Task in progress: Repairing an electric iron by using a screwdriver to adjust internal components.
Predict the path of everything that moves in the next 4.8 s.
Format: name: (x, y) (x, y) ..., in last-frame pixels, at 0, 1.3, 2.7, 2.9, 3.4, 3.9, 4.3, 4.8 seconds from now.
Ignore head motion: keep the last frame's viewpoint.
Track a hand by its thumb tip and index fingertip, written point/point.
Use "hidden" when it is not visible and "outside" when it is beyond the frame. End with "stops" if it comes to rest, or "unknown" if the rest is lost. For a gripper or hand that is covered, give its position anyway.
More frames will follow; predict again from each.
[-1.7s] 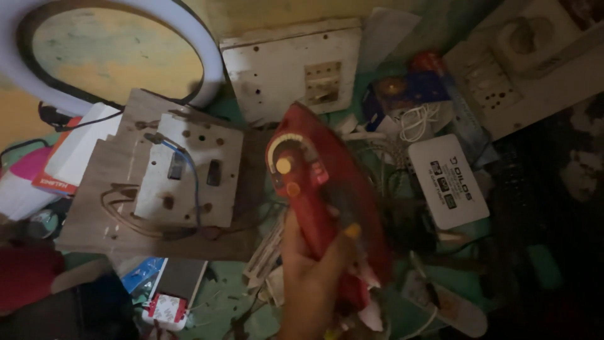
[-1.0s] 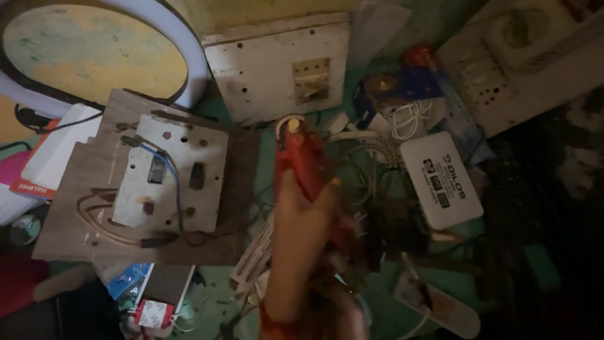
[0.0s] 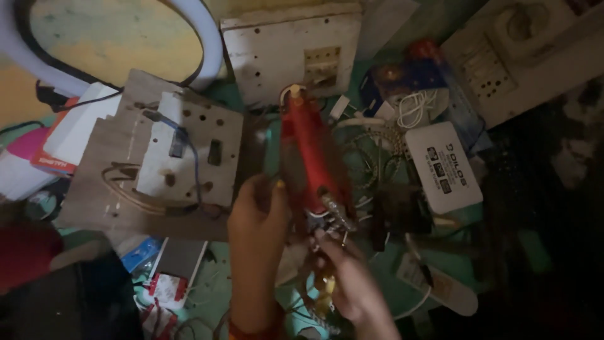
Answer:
red electric iron: (311, 162) (298, 171) (301, 161) (301, 162) (300, 159) stops
small yellow screwdriver: (326, 281) (420, 292) (352, 266) (351, 267) (350, 263) stops
left hand: (277, 185)/(262, 177) (278, 235)/(266, 219) (303, 222)/(292, 198) (305, 221)/(295, 203) (302, 216)/(295, 199) (302, 213)/(295, 197) (303, 213)/(294, 198) (302, 212)/(289, 198)
right hand: (321, 234)/(315, 240) (492, 289)/(453, 275) (366, 275)/(350, 252) (364, 266)/(344, 254) (363, 269)/(341, 249) (360, 268)/(337, 250) stops

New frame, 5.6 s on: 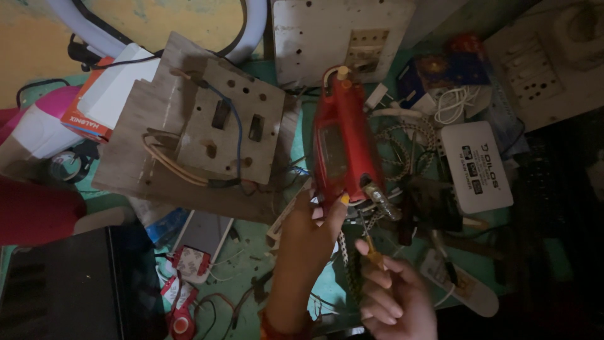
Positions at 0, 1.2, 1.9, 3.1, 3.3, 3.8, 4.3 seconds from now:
small yellow screwdriver: (374, 255) (368, 254) (369, 256) (370, 249) (370, 249) (371, 247) (365, 244)
left hand: (342, 202)/(329, 184) (342, 199)/(330, 186) (342, 199)/(326, 185) (340, 202)/(329, 173) (340, 201)/(330, 175) (341, 201)/(342, 213) (339, 199)/(344, 200)
right hand: (389, 259)/(361, 245) (381, 251)/(357, 240) (382, 244)/(364, 242) (383, 250)/(365, 235) (384, 250)/(365, 235) (387, 248)/(363, 239) (368, 242)/(359, 236)

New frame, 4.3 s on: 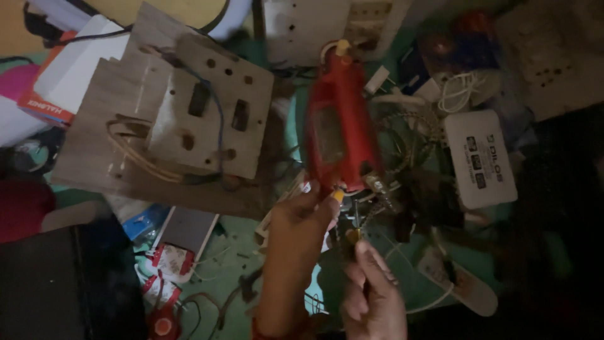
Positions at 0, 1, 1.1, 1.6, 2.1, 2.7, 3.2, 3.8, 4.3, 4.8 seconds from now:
small yellow screwdriver: (361, 246) (368, 246) (369, 246) (363, 243) (367, 256) (367, 242) (362, 236) (370, 252) (376, 251) (369, 247)
left hand: (334, 198)/(340, 198) (335, 195)/(344, 191) (338, 193)/(345, 185) (340, 195)/(343, 209) (337, 195)/(339, 208) (335, 196)/(341, 207) (339, 194)/(338, 209) (336, 190)/(341, 181) (334, 192)/(342, 181) (335, 190)/(341, 201)
right hand: (364, 244)/(354, 236) (381, 249)/(360, 244) (379, 250)/(361, 244) (361, 248)/(358, 240) (379, 244)/(354, 235) (382, 244)/(358, 232) (366, 241)/(362, 238) (385, 249)/(363, 237) (392, 250)/(372, 236) (381, 245)/(354, 232)

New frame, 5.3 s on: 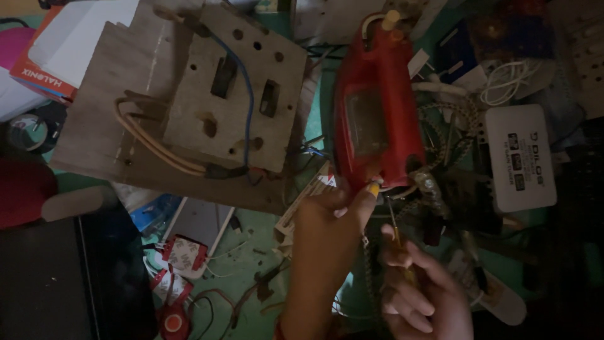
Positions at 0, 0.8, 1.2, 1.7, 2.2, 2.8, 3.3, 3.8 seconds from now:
red electric iron: (378, 108) (377, 107) (380, 104) (378, 104) (377, 103) (382, 101) (385, 110) (390, 115)
small yellow screwdriver: (400, 251) (386, 239) (396, 243) (390, 247) (391, 238) (397, 244) (506, 255) (518, 221)
left hand: (370, 191)/(366, 213) (369, 193)/(366, 213) (371, 193)/(371, 206) (372, 187)/(374, 215) (368, 187)/(369, 210) (373, 185)/(377, 184) (381, 193)/(375, 171) (380, 197)/(374, 181)
right hand: (414, 247)/(385, 229) (388, 236)/(376, 228) (384, 239)/(380, 230) (409, 239)/(377, 229) (405, 244)/(382, 226) (384, 243)/(398, 225) (518, 274)/(499, 270) (522, 237)/(526, 227)

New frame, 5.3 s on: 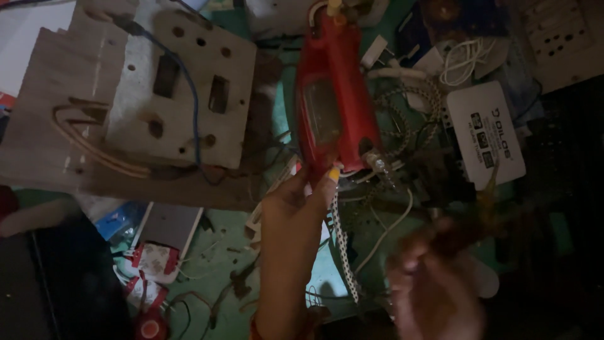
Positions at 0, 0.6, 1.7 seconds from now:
long dark-handled screwdriver: (464, 234) (383, 278) (367, 263)
right hand: (442, 246)/(436, 226) (378, 308)/(378, 289) (373, 285)/(361, 268)

